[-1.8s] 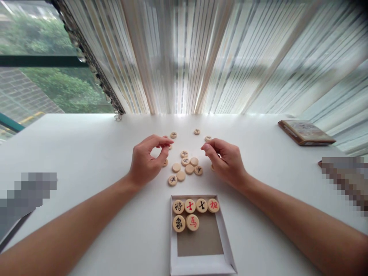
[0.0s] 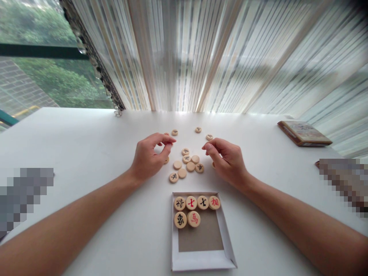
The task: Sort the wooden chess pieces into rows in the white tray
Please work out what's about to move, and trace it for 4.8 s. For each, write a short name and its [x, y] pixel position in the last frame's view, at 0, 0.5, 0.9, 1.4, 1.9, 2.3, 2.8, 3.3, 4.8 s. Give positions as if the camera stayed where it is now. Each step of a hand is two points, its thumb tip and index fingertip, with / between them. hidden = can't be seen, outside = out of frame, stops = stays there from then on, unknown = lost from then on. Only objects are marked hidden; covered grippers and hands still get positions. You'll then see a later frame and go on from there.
round wooden chess piece with black horse character: [209, 137] [209, 137] [209, 137] [209, 137] [209, 137] [209, 137] [209, 137] [209, 137] [200, 152]
left hand: [169, 145]/[175, 143] [170, 144]/[175, 143] [170, 145]/[176, 143] [170, 144]/[176, 144] [169, 142]/[173, 141] [158, 133]/[161, 130] [168, 143]/[172, 143] [172, 151]/[176, 153] [190, 153]/[191, 155]
right hand: [207, 145]/[204, 153] [206, 145]/[204, 153] [206, 145]/[204, 154] [206, 145]/[203, 153] [223, 131]/[209, 146] [241, 114]/[229, 127] [231, 137]/[234, 139] [221, 148]/[222, 146] [198, 158]/[199, 143]

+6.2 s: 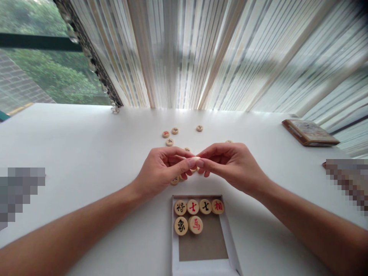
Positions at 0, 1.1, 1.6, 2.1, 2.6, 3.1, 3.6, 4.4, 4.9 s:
left hand: [203, 165]/[198, 161] [197, 162]/[202, 153] [197, 162]/[201, 154] [202, 162]/[199, 155] [205, 167]/[199, 156] [202, 172]/[202, 164] [203, 169]/[199, 158] [201, 172]/[201, 160] [198, 171]/[200, 160]
right hand: [193, 169]/[195, 164] [201, 159]/[203, 167] [202, 158]/[202, 167] [197, 164]/[197, 159] [194, 173]/[197, 160] [195, 165]/[200, 165] [195, 169]/[198, 161] [194, 171]/[197, 163] [197, 178]/[196, 160]

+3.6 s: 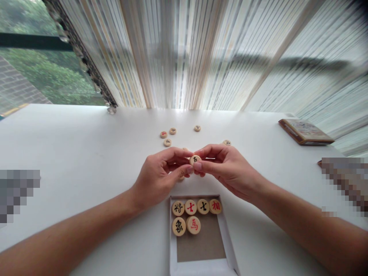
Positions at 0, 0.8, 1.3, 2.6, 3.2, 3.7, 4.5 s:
right hand: [192, 170]/[195, 162] [191, 172]/[193, 163] [193, 179]/[193, 161] [194, 172]/[188, 156] [193, 175]/[191, 158] [192, 179]/[191, 157] [192, 172]/[191, 172]

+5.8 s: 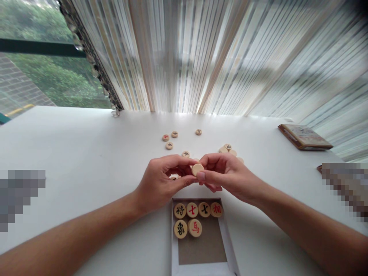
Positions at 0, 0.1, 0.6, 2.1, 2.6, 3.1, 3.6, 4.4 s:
round wooden chess piece with black horse character: [198, 170] [199, 172] [198, 171] [201, 176] [211, 194] [215, 234] [209, 234] [207, 228]
left hand: [202, 179]/[202, 165] [202, 180]/[203, 166] [202, 180]/[203, 166] [194, 179]/[201, 180] [199, 195]/[207, 195] [184, 181]/[202, 182] stops
right hand: [193, 182]/[200, 179] [190, 186]/[202, 180] [192, 181]/[201, 182] [197, 189]/[190, 179] [208, 203]/[206, 197] [220, 239]/[212, 235] [214, 239]/[205, 238] [210, 231]/[205, 237]

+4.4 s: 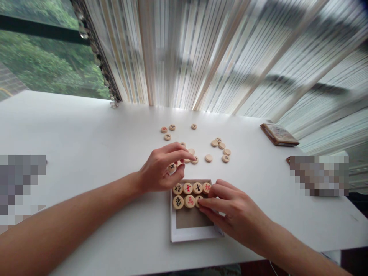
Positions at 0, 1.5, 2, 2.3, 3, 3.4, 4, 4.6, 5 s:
round wooden chess piece with black horse character: [194, 126] [195, 126] [201, 135] [197, 150] [199, 157] [200, 160] [201, 156] [201, 157] [202, 161]
left hand: [181, 165]/[198, 163] [168, 137]/[176, 137] [172, 141]/[179, 140] [190, 152]/[191, 150] [197, 160]/[201, 157] [201, 163]/[205, 159] [200, 161]/[204, 148] [204, 164]/[205, 153] [201, 168]/[209, 157]
right hand: [202, 203]/[197, 209] [195, 128]/[188, 126] [196, 136]/[195, 134] [198, 153]/[197, 147] [202, 160]/[202, 156] [199, 163]/[202, 158] [203, 156]/[200, 151] [201, 162]/[198, 153] [196, 172]/[201, 161]

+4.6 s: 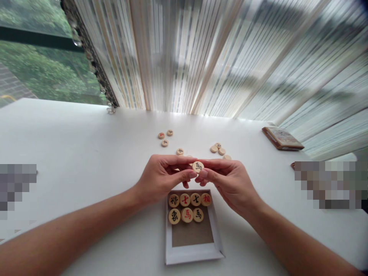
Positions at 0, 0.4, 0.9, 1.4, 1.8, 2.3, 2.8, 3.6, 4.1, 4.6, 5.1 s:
round wooden chess piece with black horse character: [198, 167] [199, 172] [198, 175] [198, 172] [201, 176] [198, 175] [198, 177] [197, 170] stops
left hand: [202, 176]/[203, 162] [199, 179]/[207, 167] [200, 181]/[207, 170] [198, 180]/[203, 167] [198, 182]/[209, 174] [201, 183]/[207, 173] [200, 185]/[207, 174] [197, 178]/[201, 162] [195, 175]/[195, 159] [198, 176]/[199, 165] [198, 180]/[201, 164]
right hand: [197, 173]/[195, 162] [193, 184]/[198, 171] [197, 172]/[197, 175] [194, 185]/[197, 172] [190, 188]/[198, 179] [196, 177]/[197, 178] [194, 182]/[197, 183] [197, 180]/[198, 168] [198, 177]/[197, 163] [196, 176]/[194, 165] [197, 170]/[198, 181]

